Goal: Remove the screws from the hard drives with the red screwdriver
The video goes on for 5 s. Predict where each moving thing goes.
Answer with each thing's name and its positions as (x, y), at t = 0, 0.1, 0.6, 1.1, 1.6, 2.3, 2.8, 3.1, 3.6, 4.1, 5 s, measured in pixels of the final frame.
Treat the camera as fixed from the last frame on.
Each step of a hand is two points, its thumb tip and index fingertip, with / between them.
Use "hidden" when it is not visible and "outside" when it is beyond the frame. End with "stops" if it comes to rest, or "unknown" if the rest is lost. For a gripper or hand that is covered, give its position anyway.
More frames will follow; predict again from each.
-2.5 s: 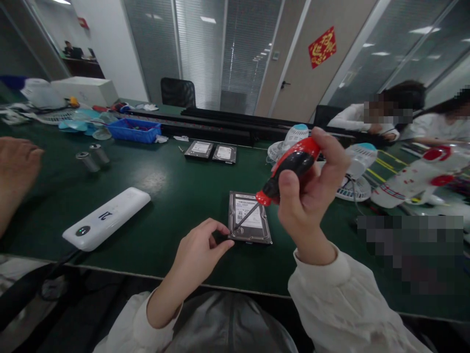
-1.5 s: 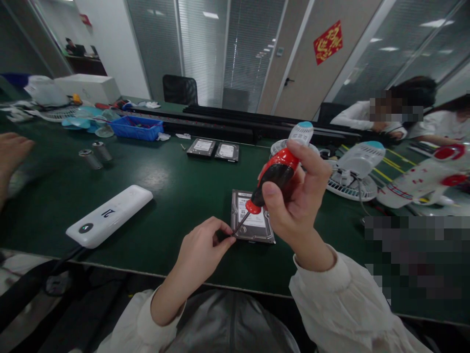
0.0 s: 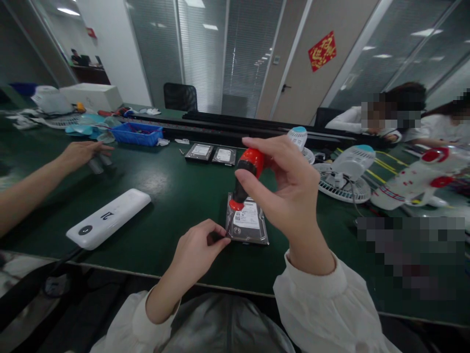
red and black screwdriver: (243, 182) (244, 182) (246, 183) (248, 183) (264, 183) (262, 184) (261, 185) (260, 185) (254, 188) (241, 183) (245, 185)
right hand: (239, 172)/(239, 144) (246, 172)/(240, 138) (251, 177)/(245, 136) (253, 179)/(245, 145) (251, 186)/(264, 146) (252, 186)/(267, 148) (251, 187)/(267, 148) (250, 187)/(266, 148) (235, 195)/(252, 150) (227, 184)/(238, 153) (247, 168)/(239, 144)

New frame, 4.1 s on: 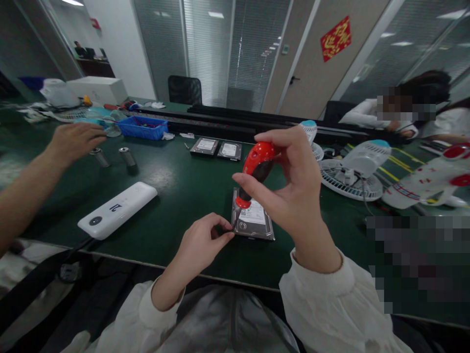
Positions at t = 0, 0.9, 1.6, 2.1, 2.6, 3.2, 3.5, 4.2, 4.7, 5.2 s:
left hand: (231, 232)/(228, 230) (232, 232)/(230, 223) (232, 232)/(231, 224) (231, 232)/(234, 223) (231, 232)/(234, 224) (232, 232)/(235, 224) (232, 232)/(234, 222) (231, 232)/(230, 232) stops
right hand: (237, 178)/(250, 146) (257, 162)/(250, 136) (250, 168)/(250, 144) (253, 169)/(253, 138) (246, 172)/(252, 140) (244, 173)/(256, 141) (245, 173)/(257, 141) (243, 174)/(256, 142) (241, 176)/(257, 141) (252, 179)/(263, 144)

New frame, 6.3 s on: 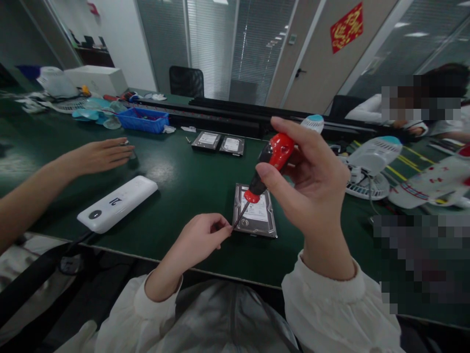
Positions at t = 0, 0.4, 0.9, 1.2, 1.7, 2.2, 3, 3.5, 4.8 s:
right hand: (259, 171)/(270, 123) (262, 170)/(272, 119) (255, 172)/(269, 122) (259, 172)/(273, 130) (258, 171)/(266, 129) (265, 171)/(270, 117) (271, 164)/(270, 118) (266, 168)/(264, 128) (261, 174)/(270, 140)

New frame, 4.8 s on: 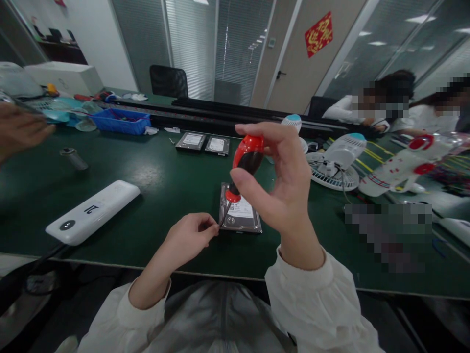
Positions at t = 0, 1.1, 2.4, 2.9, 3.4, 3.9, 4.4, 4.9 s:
right hand: (236, 171)/(241, 138) (240, 162)/(243, 140) (250, 161)/(247, 135) (248, 163)/(263, 138) (256, 161)/(256, 131) (249, 162)/(248, 133) (247, 161)/(258, 138) (256, 164)/(254, 135)

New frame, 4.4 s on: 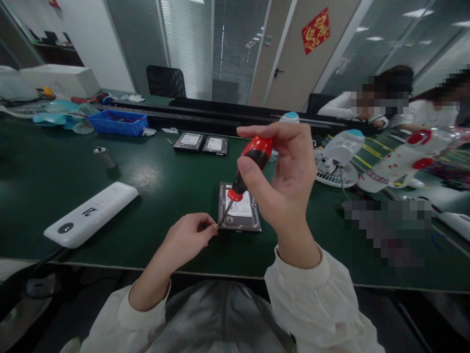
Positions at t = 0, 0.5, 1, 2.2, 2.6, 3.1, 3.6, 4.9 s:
right hand: (242, 159)/(253, 136) (251, 162)/(249, 133) (242, 160)/(264, 118) (237, 166)/(250, 134) (246, 162)/(256, 135) (256, 160)/(256, 131) (255, 161)/(255, 127) (257, 165)/(251, 126)

